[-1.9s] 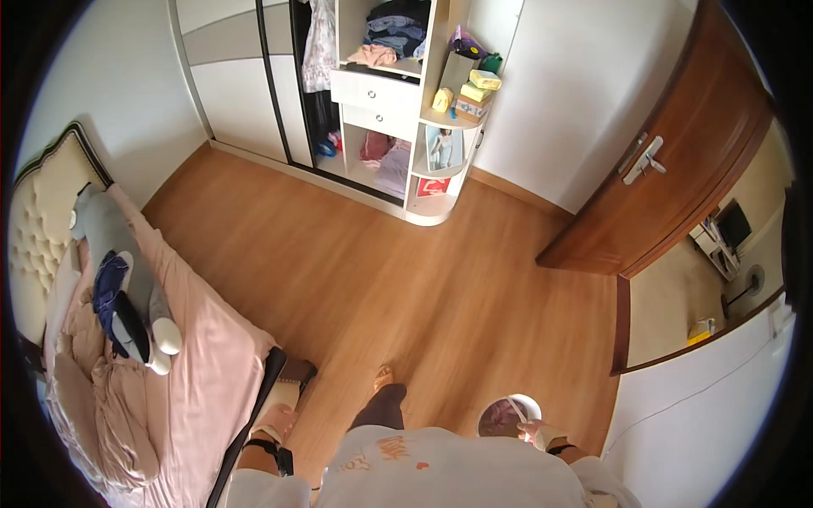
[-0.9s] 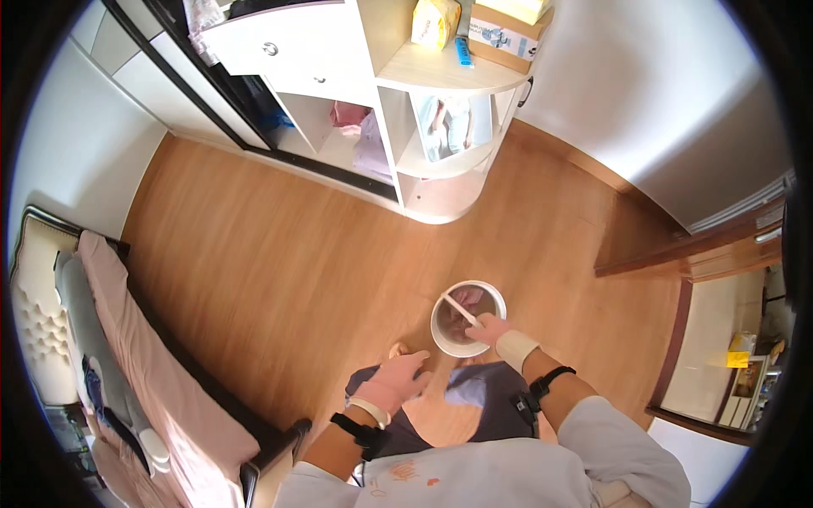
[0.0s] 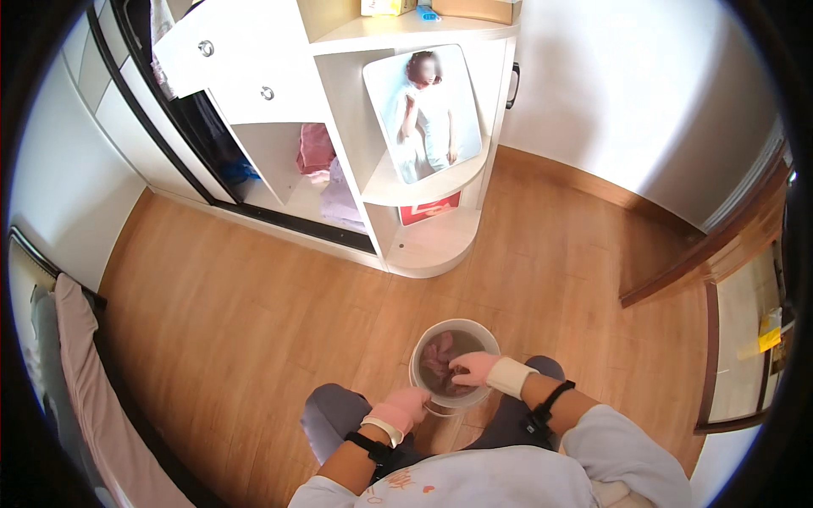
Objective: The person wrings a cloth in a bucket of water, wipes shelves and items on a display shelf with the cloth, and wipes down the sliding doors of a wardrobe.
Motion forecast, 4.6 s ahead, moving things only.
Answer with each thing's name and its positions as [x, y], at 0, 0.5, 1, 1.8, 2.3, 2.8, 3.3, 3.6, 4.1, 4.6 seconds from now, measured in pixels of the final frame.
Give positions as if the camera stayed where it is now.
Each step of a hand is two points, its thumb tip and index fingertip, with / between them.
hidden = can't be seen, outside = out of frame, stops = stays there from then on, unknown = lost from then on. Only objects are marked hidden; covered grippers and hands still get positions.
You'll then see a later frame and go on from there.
pink cleaning cloth: [440, 354] [449, 360] [441, 370] [450, 368] [454, 365] [451, 356] [449, 362] [458, 357] [451, 354] [469, 346]
left hand: [429, 404]/[428, 396] [436, 411]/[433, 405] [446, 376]/[445, 367] [451, 375]/[453, 360] [461, 367]/[462, 353] [447, 360]/[446, 344] [449, 363]/[450, 356] [445, 365]/[451, 348] [435, 358]/[436, 341] [439, 354]/[447, 340]
right hand: [454, 382]/[448, 368] [458, 385]/[463, 376] [447, 376]/[455, 373] [455, 370]/[460, 368] [454, 368]/[459, 367] [455, 372]/[462, 371] [455, 378]/[455, 370] [473, 363]/[471, 353] [472, 368]/[466, 359] [484, 351]/[476, 344]

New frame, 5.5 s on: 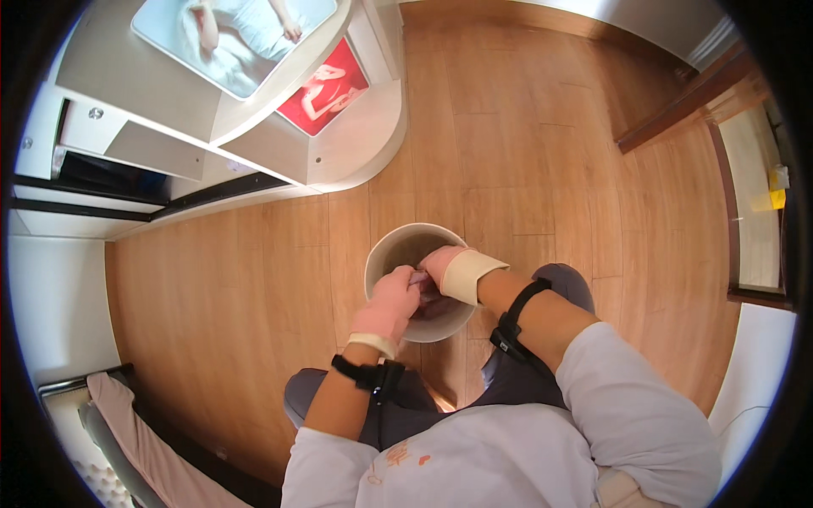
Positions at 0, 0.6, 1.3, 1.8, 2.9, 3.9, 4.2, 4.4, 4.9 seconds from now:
pink cleaning cloth: [424, 291] [400, 289] [416, 279] [402, 290] [415, 286] [425, 288] [422, 286] [417, 287] [419, 293]
left hand: [414, 280]/[413, 274] [403, 293]/[396, 271] [419, 280]/[411, 282] [404, 295]/[403, 295] [402, 275]/[425, 272] [439, 285]/[441, 279] [453, 286]/[442, 282] [445, 287]/[434, 279] [393, 280]/[433, 268]
right hand: [436, 281]/[431, 273] [419, 275]/[420, 272] [440, 303]/[416, 261] [423, 292]/[412, 278] [399, 266]/[409, 269] [397, 268]/[400, 269] [401, 279]/[406, 272] [403, 276]/[408, 270] [394, 264]/[377, 238]

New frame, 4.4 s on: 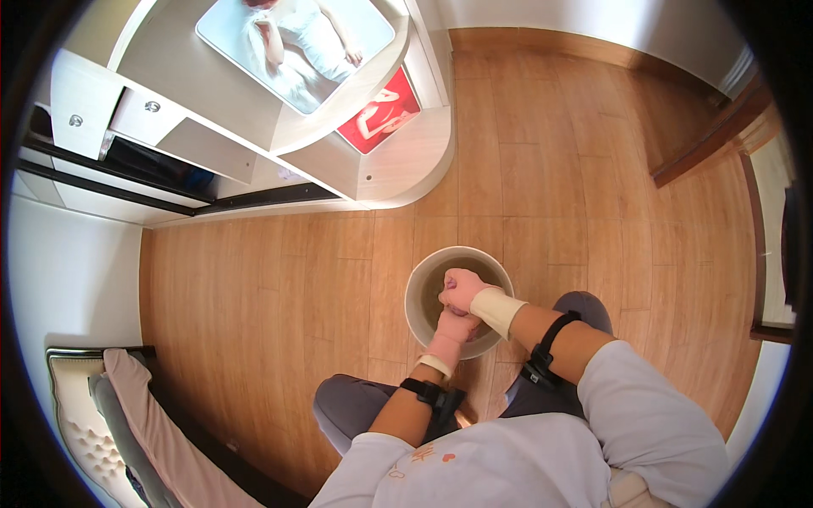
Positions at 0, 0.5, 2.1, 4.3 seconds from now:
left hand: [481, 309]/[471, 302] [435, 296]/[472, 290] [459, 299]/[458, 308] [477, 322]/[477, 316]
right hand: [443, 295]/[448, 290] [437, 282]/[423, 256] [440, 301]/[428, 301] [446, 276]/[435, 295]

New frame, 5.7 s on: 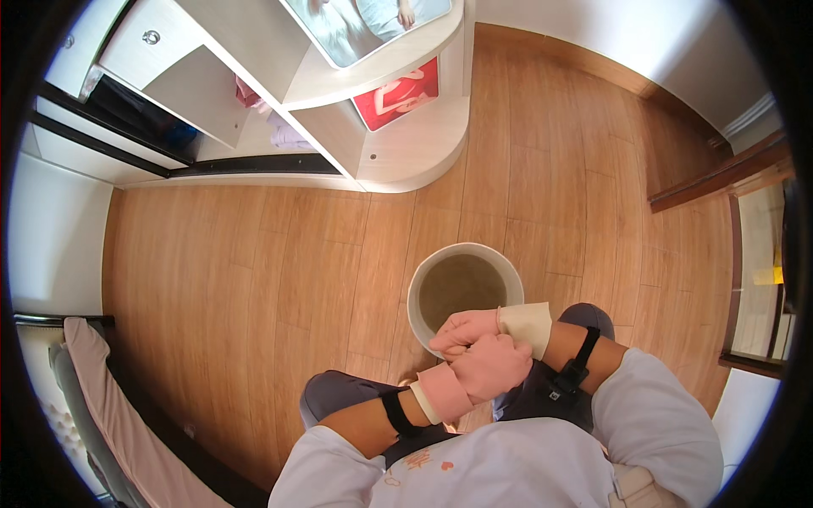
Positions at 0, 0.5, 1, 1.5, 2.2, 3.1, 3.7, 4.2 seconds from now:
pink cleaning cloth: hidden hidden hidden [425, 310] [337, 268] [444, 256] [540, 217] [606, 222]
pale blue portrait of a woman in a white dress: [362, 18] [362, 18] [362, 18] [362, 18] [362, 18] [362, 18] [362, 18] outside
left hand: [515, 365]/[511, 361] [512, 364]/[508, 361] [489, 333]/[492, 324] [393, 274]/[407, 273] [302, 250]/[335, 225] [444, 283]/[451, 252] [308, 15]/[293, 18] [298, 9]/[308, 13]
right hand: [432, 343]/[466, 345] [431, 342]/[464, 347] [428, 298]/[435, 318] [446, 304]/[442, 269] [408, 310]/[401, 253] [428, 281]/[423, 234] [532, 242]/[515, 204] [611, 229]/[591, 185]

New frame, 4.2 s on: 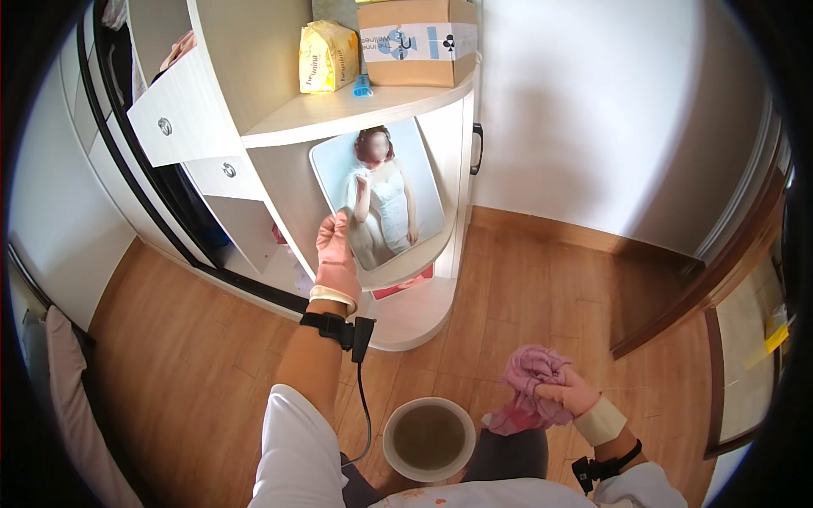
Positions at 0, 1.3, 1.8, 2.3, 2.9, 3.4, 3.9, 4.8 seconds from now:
pink cleaning cloth: [532, 386] [322, 289] [392, 238] [411, 259] [354, 278] [334, 381] [455, 230] [365, 225]
pale blue portrait of a woman in a white dress: [379, 190] [428, 245] [350, 296] [342, 291] [355, 317] [338, 301] [318, 371] [298, 415]
left hand: [342, 209]/[347, 213] [343, 330]/[347, 322] [294, 342]/[304, 332] [283, 335]/[303, 323] [276, 331]/[315, 301] [254, 334]/[290, 305] [241, 391]/[269, 365] [228, 440]/[256, 419]
right hand: [533, 390]/[525, 361] [324, 318]/[306, 290] [411, 279]/[410, 226] [416, 258]/[406, 207] [360, 278]/[360, 223] [367, 396]/[338, 369] [452, 207]/[452, 195] [350, 251]/[352, 224]

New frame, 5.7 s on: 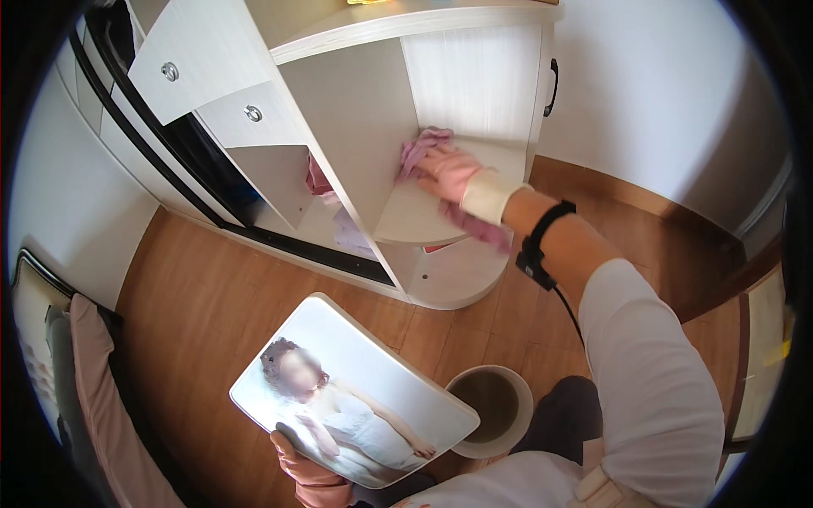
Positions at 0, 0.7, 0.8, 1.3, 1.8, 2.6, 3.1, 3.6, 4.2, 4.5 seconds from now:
pink cleaning cloth: [429, 160] [508, 162] [539, 169] [456, 140] [455, 297] [544, 467] [521, 470] [523, 472] [529, 474] [533, 471]
pale blue portrait of a woman in a white dress: [351, 394] [345, 393] [345, 395] [342, 390] [333, 349] [465, 342] [481, 272] [468, 281] stops
left hand: [262, 435]/[295, 404] [301, 420]/[300, 419] [287, 430]/[298, 416] [288, 426]/[295, 416] [275, 424]/[282, 397] [400, 397]/[419, 349] [433, 274]/[443, 247] [478, 425]/[485, 406] [453, 302]/[441, 292] [449, 307]/[436, 301]
right hand: [426, 178]/[416, 158] [509, 156]/[505, 144] [527, 151]/[524, 143] [441, 158]/[447, 126] [462, 321]/[443, 298] [545, 465]/[557, 447] [520, 480]/[523, 462] [525, 480]/[526, 458] [532, 483]/[533, 463] [535, 482]/[535, 462]

